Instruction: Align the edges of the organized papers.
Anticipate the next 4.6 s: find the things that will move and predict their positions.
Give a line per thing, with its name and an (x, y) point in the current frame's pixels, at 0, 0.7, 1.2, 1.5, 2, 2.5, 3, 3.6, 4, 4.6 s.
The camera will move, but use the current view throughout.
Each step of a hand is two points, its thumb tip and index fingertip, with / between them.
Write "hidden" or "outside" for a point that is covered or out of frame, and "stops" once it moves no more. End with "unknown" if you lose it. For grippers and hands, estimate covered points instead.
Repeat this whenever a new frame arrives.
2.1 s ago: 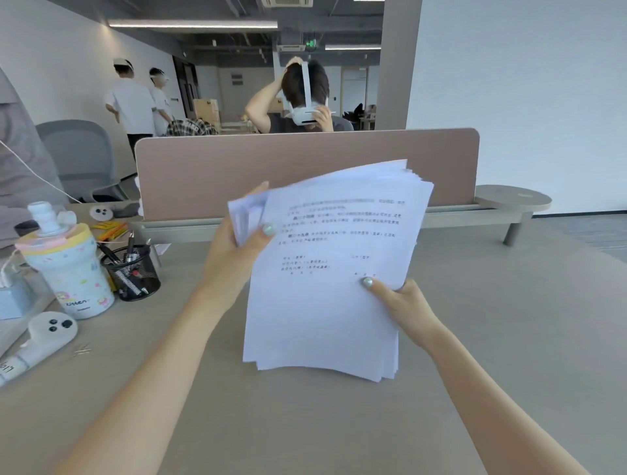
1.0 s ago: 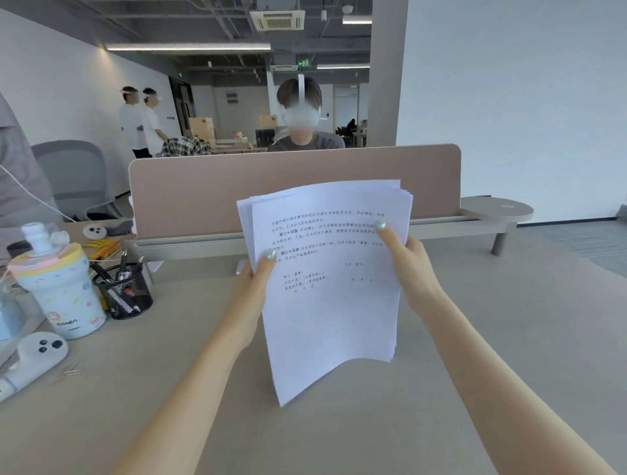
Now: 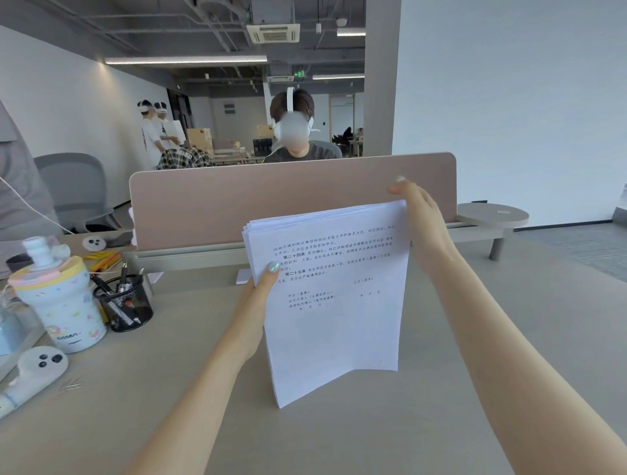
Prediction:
stack of printed white papers: (331, 296) (329, 283) (327, 256) (321, 290) (321, 293) (332, 297) (328, 300) (323, 306) (319, 306) (320, 297)
left hand: (284, 258)/(292, 253) (279, 257)/(284, 257) (282, 311)/(286, 311) (296, 354)/(291, 367) (285, 290)/(271, 277) (254, 211)/(265, 205) (245, 194)/(254, 193) (266, 245)/(260, 224) (262, 257)/(272, 250) (282, 270)/(283, 258)
right hand: (396, 187)/(383, 189) (365, 258)/(357, 260) (358, 289)/(353, 290) (350, 329)/(347, 334) (352, 333)/(354, 351) (358, 332)/(355, 339) (358, 333)/(351, 339) (357, 335)/(348, 340) (377, 261)/(361, 256) (375, 208)/(352, 225)

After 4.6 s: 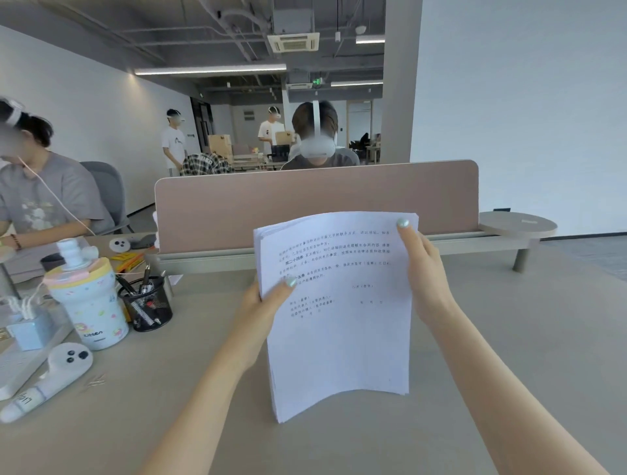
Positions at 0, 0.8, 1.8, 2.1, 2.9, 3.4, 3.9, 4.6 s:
stack of printed white papers: (337, 306) (331, 310) (333, 313) (329, 275) (330, 288) (330, 301) (331, 302) (330, 283)
left hand: (300, 278)/(300, 265) (298, 278)/(297, 264) (292, 280)/(301, 277) (282, 258)/(288, 277) (296, 295)/(297, 289) (299, 319)/(299, 308) (296, 306)/(298, 296) (280, 226)/(288, 232)
right hand: (394, 217)/(371, 233) (403, 175)/(406, 144) (386, 235)/(373, 237) (377, 220)/(363, 226) (366, 278)/(360, 279) (367, 298)/(361, 300) (371, 296)/(358, 291) (370, 233)/(364, 234)

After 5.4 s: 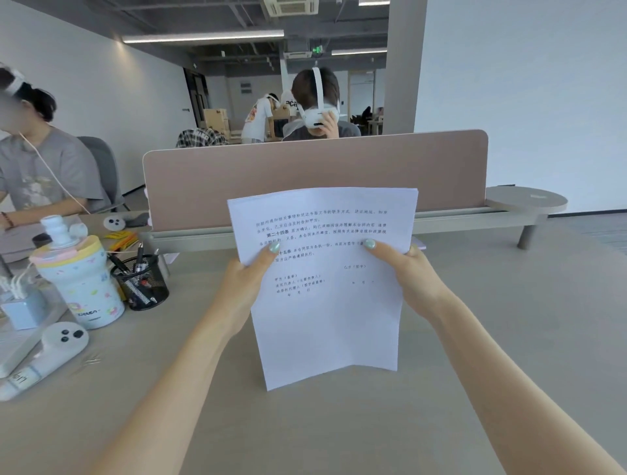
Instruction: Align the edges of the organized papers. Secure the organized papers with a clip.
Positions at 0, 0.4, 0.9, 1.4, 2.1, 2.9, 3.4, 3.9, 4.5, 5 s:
stack of printed white papers: (326, 281) (355, 353) (354, 421) (347, 410) (351, 410) (357, 437) (354, 433) (348, 430) (352, 430) (353, 432)
pink binder clip: hidden hidden (366, 275) (366, 275) (340, 300) (300, 339) (298, 340) (300, 336) (303, 346) (305, 348)
yellow binder clip: hidden hidden (365, 266) (365, 266) (325, 301) (309, 308) stops
left hand: (282, 238)/(290, 235) (300, 290)/(310, 296) (294, 329)/(309, 344) (292, 324)/(298, 328) (294, 329)/(303, 340) (297, 347)/(309, 341) (297, 346)/(312, 350) (289, 341)/(306, 353) (290, 338)/(288, 371) (292, 338)/(297, 369)
right hand: (364, 240)/(354, 235) (378, 291)/(366, 289) (380, 367)/(367, 368) (377, 280)/(379, 270) (337, 302)/(321, 292) (294, 326)/(311, 343) (284, 326)/(295, 348) (296, 319)/(298, 339) (294, 325)/(325, 339) (305, 314)/(301, 330)

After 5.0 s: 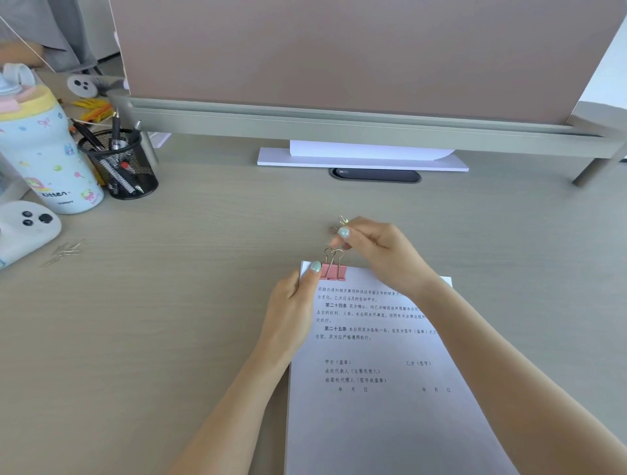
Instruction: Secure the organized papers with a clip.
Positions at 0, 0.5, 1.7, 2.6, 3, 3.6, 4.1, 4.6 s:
stack of printed white papers: (382, 367) (382, 372) (338, 363) (337, 375) (335, 379) (334, 382) (335, 379) (334, 374)
pink binder clip: (333, 271) (336, 276) (281, 278) hidden hidden hidden hidden hidden
yellow binder clip: (343, 223) (343, 223) (388, 263) (376, 267) (371, 272) (367, 285) (367, 282) (365, 279)
left hand: (319, 259)/(319, 292) (317, 263)/(307, 296) (378, 248)/(381, 267) (353, 277)/(344, 294) (357, 284)/(353, 293) (351, 283)/(346, 285) (350, 282)/(346, 285) (347, 279)/(347, 283)
right hand: (337, 231)/(327, 249) (326, 301)/(347, 299) (384, 237)/(369, 261) (369, 245)/(356, 256) (355, 246)/(354, 260) (347, 261)/(352, 281) (345, 257)/(352, 282) (358, 258)/(355, 271)

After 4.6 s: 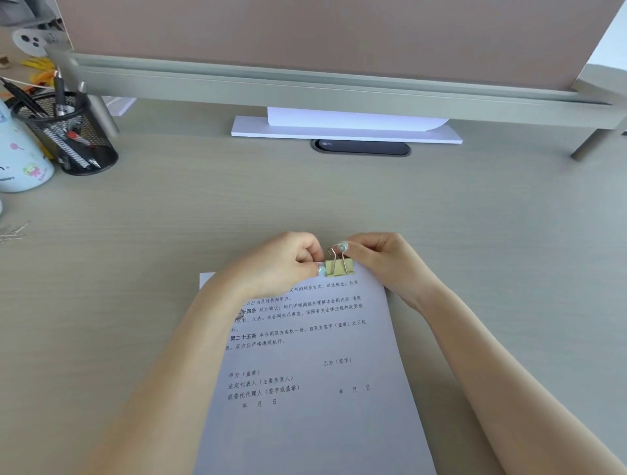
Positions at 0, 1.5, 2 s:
stack of printed white papers: (304, 369) (291, 337) (350, 281)
yellow binder clip: (339, 266) (312, 233) (397, 154)
left hand: (322, 265)/(322, 269) (298, 228)/(299, 232) (269, 218)/(274, 231)
right hand: (335, 241)/(331, 256) (344, 281)/(326, 281) (415, 227)/(398, 228)

